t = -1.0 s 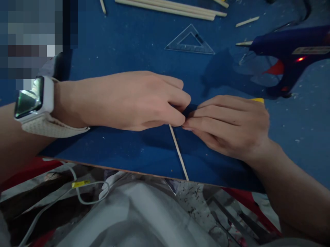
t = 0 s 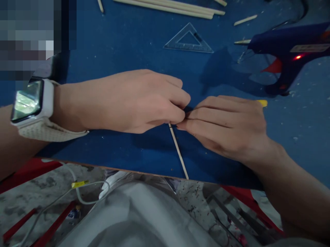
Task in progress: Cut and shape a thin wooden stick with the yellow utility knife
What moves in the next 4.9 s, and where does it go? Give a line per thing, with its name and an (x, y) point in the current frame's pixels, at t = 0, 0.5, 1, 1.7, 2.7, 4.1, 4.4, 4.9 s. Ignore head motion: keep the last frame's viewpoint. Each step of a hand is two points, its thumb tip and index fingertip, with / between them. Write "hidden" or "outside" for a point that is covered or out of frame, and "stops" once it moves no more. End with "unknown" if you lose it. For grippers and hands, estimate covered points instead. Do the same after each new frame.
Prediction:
thin wooden stick: (176, 145) (176, 145) (177, 144) (182, 137) (182, 137) (189, 139) (185, 136) (181, 140)
yellow utility knife: (221, 115) (221, 111) (220, 113) (222, 110) (223, 110) (230, 114) (232, 111) (227, 110)
right hand: (180, 119)/(182, 129) (184, 121)/(183, 124) (180, 120)/(179, 128) (181, 116)/(181, 120) (183, 115)/(179, 115) (192, 118)/(183, 120) (195, 115)/(185, 118) (188, 118)/(182, 114)

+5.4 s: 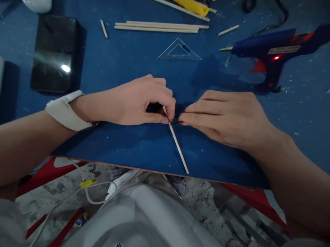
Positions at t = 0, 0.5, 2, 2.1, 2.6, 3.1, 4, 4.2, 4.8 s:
yellow utility knife: (217, 110) (216, 111) (215, 113) (214, 114) (214, 115) (214, 115) (213, 115) stops
left hand: (175, 119)/(166, 125) (176, 124)/(164, 127) (175, 126)/(165, 130) (175, 126)/(165, 130) (174, 127)/(163, 130) (174, 124)/(164, 131) (174, 123)/(164, 131) (174, 124)/(164, 131) (175, 126)/(166, 131)
right hand: (184, 120)/(177, 122) (181, 121)/(179, 124) (186, 123)/(174, 126) (185, 122)/(173, 126) (181, 121)/(175, 127) (186, 122)/(177, 125) (184, 121)/(180, 126) (184, 120)/(179, 125) (185, 119)/(182, 128)

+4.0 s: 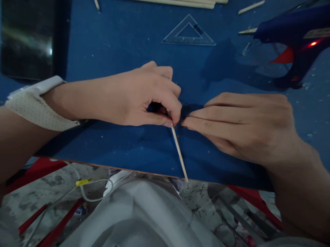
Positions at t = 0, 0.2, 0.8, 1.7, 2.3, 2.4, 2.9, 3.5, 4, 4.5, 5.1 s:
yellow utility knife: (227, 114) (227, 114) (226, 116) (223, 122) (226, 115) (225, 115) (224, 116) (225, 116) (225, 120) (229, 115) (228, 117)
left hand: (179, 122)/(166, 129) (179, 123)/(166, 129) (180, 125)/(169, 129) (183, 121)/(167, 129) (178, 126)/(168, 130) (179, 127)/(168, 130) (194, 117)/(166, 127) (185, 116)/(167, 122) (180, 116)/(168, 126) (186, 117)/(169, 125) (184, 120)/(167, 126)
right hand: (191, 120)/(185, 124) (190, 118)/(184, 124) (193, 118)/(188, 127) (187, 119)/(179, 130) (188, 120)/(183, 124) (188, 119)/(184, 125) (186, 122)/(188, 128) (182, 124)/(185, 127) (183, 125)/(186, 130) (188, 120)/(189, 125) (192, 118)/(191, 127)

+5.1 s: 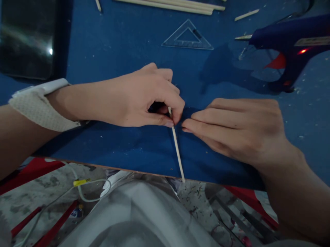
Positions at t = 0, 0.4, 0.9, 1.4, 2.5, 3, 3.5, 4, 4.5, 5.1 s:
thin wooden stick: (177, 145) (177, 145) (183, 144) (179, 143) (181, 143) (180, 144) (182, 139) (181, 139) (179, 141) (177, 144)
yellow utility knife: (225, 118) (225, 118) (228, 119) (225, 117) (222, 118) (223, 115) (229, 112) (230, 112) (227, 112) (223, 114)
left hand: (183, 120)/(166, 127) (193, 118)/(166, 128) (190, 121)/(166, 126) (184, 121)/(166, 127) (180, 121)/(162, 125) (181, 124)/(162, 129) (182, 118)/(162, 125) (181, 117)/(176, 122) (183, 117)/(166, 121) (188, 120)/(162, 127)
right hand: (190, 118)/(189, 128) (185, 119)/(188, 128) (186, 121)/(189, 127) (189, 118)/(188, 126) (182, 124)/(181, 127) (181, 124)/(180, 126) (188, 119)/(189, 123) (193, 117)/(188, 122) (189, 117)/(182, 120) (183, 122)/(182, 124)

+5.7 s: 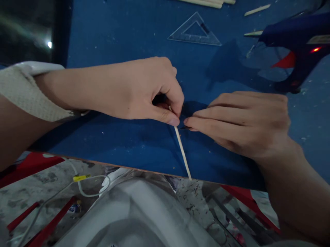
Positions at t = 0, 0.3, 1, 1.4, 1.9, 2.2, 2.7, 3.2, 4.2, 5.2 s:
left hand: (194, 115)/(163, 125) (190, 120)/(164, 126) (195, 119)/(168, 125) (184, 125)/(169, 127) (197, 118)/(171, 127) (193, 121)/(172, 128) (189, 121)/(167, 124) (198, 114)/(161, 121) (192, 119)/(167, 125) (187, 130)/(170, 132)
right hand: (190, 125)/(189, 124) (189, 125)/(186, 124) (184, 127)/(183, 127) (184, 126)/(181, 128) (186, 123)/(186, 125) (186, 125)/(185, 124) (185, 125)/(185, 128) (179, 124)/(181, 125) (184, 123)/(186, 126) (189, 120)/(189, 127)

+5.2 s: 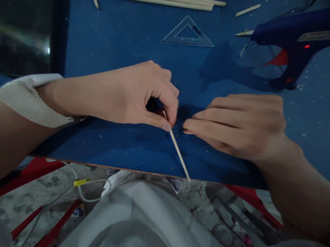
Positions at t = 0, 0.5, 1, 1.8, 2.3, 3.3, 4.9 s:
left hand: (182, 130)/(166, 133) (180, 131)/(165, 131) (176, 128)/(163, 131) (181, 127)/(166, 130) (179, 128)/(165, 131) (181, 126)/(166, 130) (174, 129)/(164, 133)
right hand: (185, 121)/(186, 127) (185, 121)/(183, 126) (178, 125)/(182, 130) (188, 119)/(185, 126) (186, 120)/(183, 126) (186, 120)/(184, 128) (190, 121)/(194, 130)

